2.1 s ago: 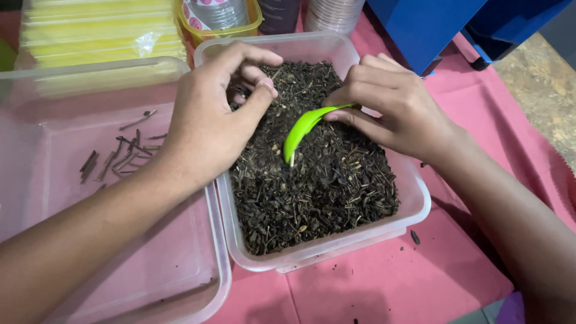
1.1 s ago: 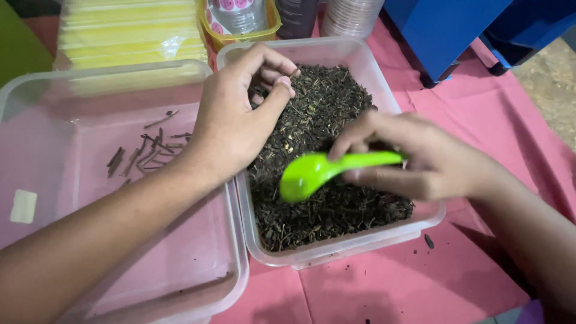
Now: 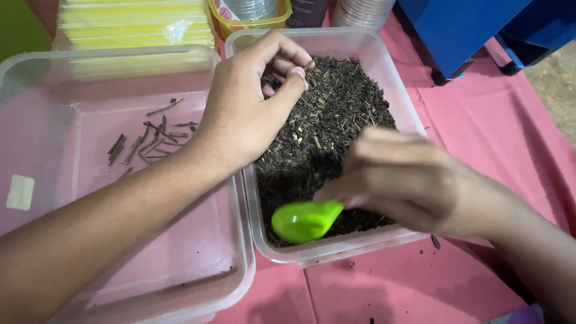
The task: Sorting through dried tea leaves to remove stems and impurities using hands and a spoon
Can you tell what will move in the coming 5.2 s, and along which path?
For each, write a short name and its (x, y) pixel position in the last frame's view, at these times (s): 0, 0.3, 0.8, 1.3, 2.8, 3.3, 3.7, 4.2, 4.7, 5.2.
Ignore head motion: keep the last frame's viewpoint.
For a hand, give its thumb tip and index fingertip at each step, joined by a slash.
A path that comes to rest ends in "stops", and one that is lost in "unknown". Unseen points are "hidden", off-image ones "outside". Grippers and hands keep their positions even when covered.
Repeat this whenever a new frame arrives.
green plastic spoon: (319, 216) (337, 181) (309, 217) (349, 185) (352, 81) (329, 118) (343, 99) (359, 66) (324, 62) (316, 103)
left hand: (300, 80)/(309, 70) (301, 78)/(309, 70) (302, 79)/(311, 70) (301, 81)/(310, 70) (296, 79)/(308, 69) (293, 75)/(303, 67) (294, 75)/(302, 67) (293, 76)/(303, 68) (286, 67)/(293, 61) (288, 61)/(295, 56)
right hand: (349, 198)/(315, 192) (364, 160)/(334, 168) (344, 190)/(307, 201) (381, 162)/(350, 165) (380, 95)/(374, 79) (360, 120)/(353, 114) (378, 99)/(365, 96) (392, 85)/(383, 72) (369, 78)/(339, 55) (366, 105)/(312, 97)

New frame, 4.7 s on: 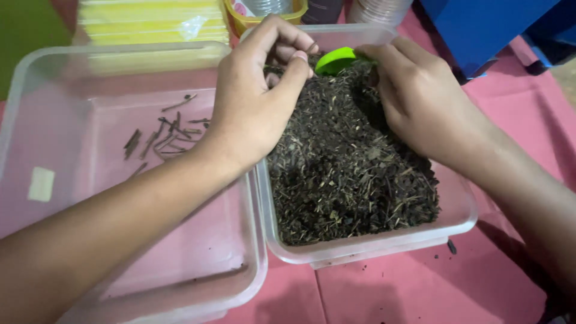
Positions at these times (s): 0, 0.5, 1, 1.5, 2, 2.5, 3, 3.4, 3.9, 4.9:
green plastic spoon: (340, 57) (331, 98) (333, 104) (348, 86) (330, 114) (350, 112) (341, 88) (346, 103) (354, 71) (351, 54)
right hand: (387, 74)/(357, 49) (383, 101)/(327, 93) (400, 93)/(338, 95) (406, 73)/(361, 74) (382, 98)/(333, 105) (411, 97)/(356, 100) (397, 80)/(355, 75) (400, 78)/(355, 87) (387, 55)/(381, 58) (374, 77)/(366, 64)

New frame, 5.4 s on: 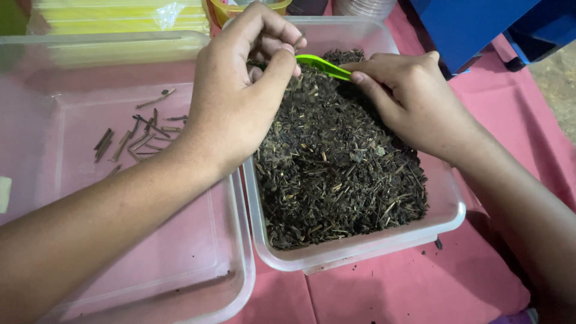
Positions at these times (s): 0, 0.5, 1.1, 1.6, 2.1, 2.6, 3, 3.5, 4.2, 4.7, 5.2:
green plastic spoon: (324, 65) (321, 76) (322, 68) (336, 49) (344, 50) (319, 75) (328, 65) (340, 58) (328, 64) (364, 43) (319, 69)
right hand: (355, 75)/(339, 72) (359, 71)/(339, 69) (352, 81)/(337, 64) (380, 44)/(361, 39) (371, 61)/(363, 57) (353, 78)/(332, 66) (378, 58)/(356, 54) (371, 66)/(360, 61) (379, 59)/(355, 55) (397, 50)/(388, 44) (355, 95)/(329, 90)

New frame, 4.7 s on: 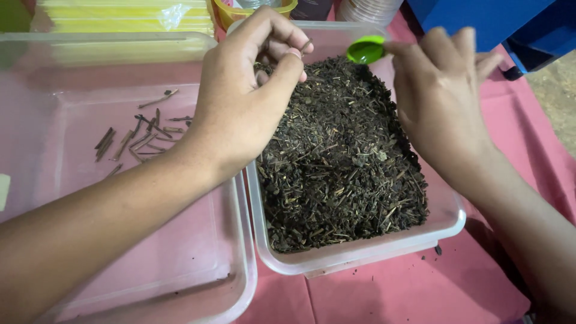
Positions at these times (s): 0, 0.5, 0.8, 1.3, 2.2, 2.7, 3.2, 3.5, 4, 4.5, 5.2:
green plastic spoon: (369, 50) (323, 75) (328, 73) (344, 70) (371, 62) (373, 60) (344, 82) (342, 86) (341, 64) (338, 88) (352, 95)
left hand: (292, 60)/(306, 56) (295, 63)/(307, 57) (294, 62)/(308, 57) (296, 63)/(308, 58) (294, 63)/(308, 59) (295, 62)/(309, 59) (298, 65)/(310, 63) (296, 64)/(310, 59) (293, 63)/(307, 57) (313, 76)/(313, 64) (324, 95)/(317, 70)
right hand: (401, 58)/(393, 52) (360, 102)/(334, 96) (386, 84)/(357, 75) (387, 71)/(365, 46) (397, 68)/(378, 58) (391, 74)/(387, 66) (379, 84)/(390, 104) (376, 84)/(372, 94) (391, 66)/(376, 55) (376, 81)/(365, 86) (379, 88)/(371, 90)

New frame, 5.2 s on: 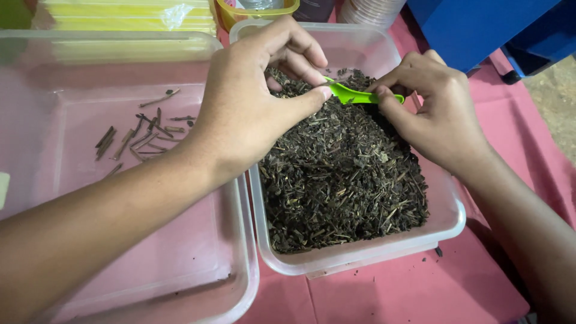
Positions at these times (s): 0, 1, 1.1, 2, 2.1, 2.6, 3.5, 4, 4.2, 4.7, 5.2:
thin brown tea stem: hidden (346, 105) (349, 109) (356, 109) stops
left hand: (326, 95)/(319, 69) (341, 109)/(337, 94) (341, 113)/(339, 96) (346, 112)/(344, 110) (348, 111)/(345, 110) (345, 106)/(341, 103) (346, 103)/(336, 106) (350, 108)/(339, 109) (348, 112)/(340, 113) (347, 113)/(339, 117) (343, 112)/(338, 114)
right hand: (379, 89)/(372, 91) (367, 116)/(354, 98) (362, 115)/(357, 104) (368, 106)/(371, 106) (368, 106)/(371, 106) (365, 110)/(368, 107) (362, 116)/(366, 111) (366, 109)/(371, 108) (365, 108)/(370, 110) (364, 110)/(367, 102) (364, 109)/(367, 108)

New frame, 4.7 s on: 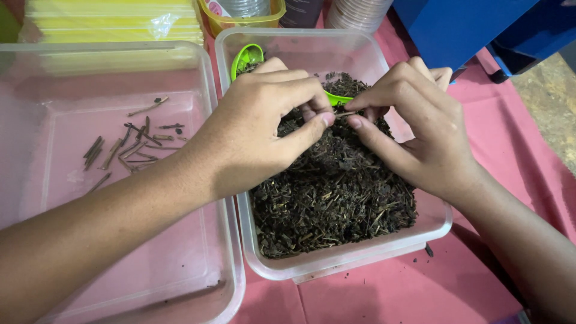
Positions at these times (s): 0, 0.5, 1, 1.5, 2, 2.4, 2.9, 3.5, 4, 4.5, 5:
green plastic spoon: (335, 99) (335, 99) (335, 99) (335, 99) (335, 99) (335, 99) (335, 99) (335, 99) (371, 102) (389, 79) (377, 85)
thin brown tea stem: (343, 114) (339, 115) (302, 94) (128, 157) (163, 127) (176, 125) (198, 120) stops
left hand: (331, 118)/(324, 122) (327, 118)/(322, 120) (296, 85)/(290, 90) (142, 161)/(124, 165) (135, 137)/(131, 129) (182, 131)/(189, 110) (354, 146)/(362, 135) (389, 217)/(396, 191) (384, 170)/(392, 158) (350, 130)/(365, 95) (350, 119)/(341, 117)
right hand: (349, 115)/(351, 107) (349, 114)/(352, 113) (311, 91)/(324, 91) (144, 167)/(153, 142) (182, 103)/(181, 112) (233, 106)/(249, 108) (428, 71)/(403, 86) (373, 102)/(368, 102) (383, 103)/(382, 105) (397, 95)/(393, 89) (410, 90)/(380, 90)

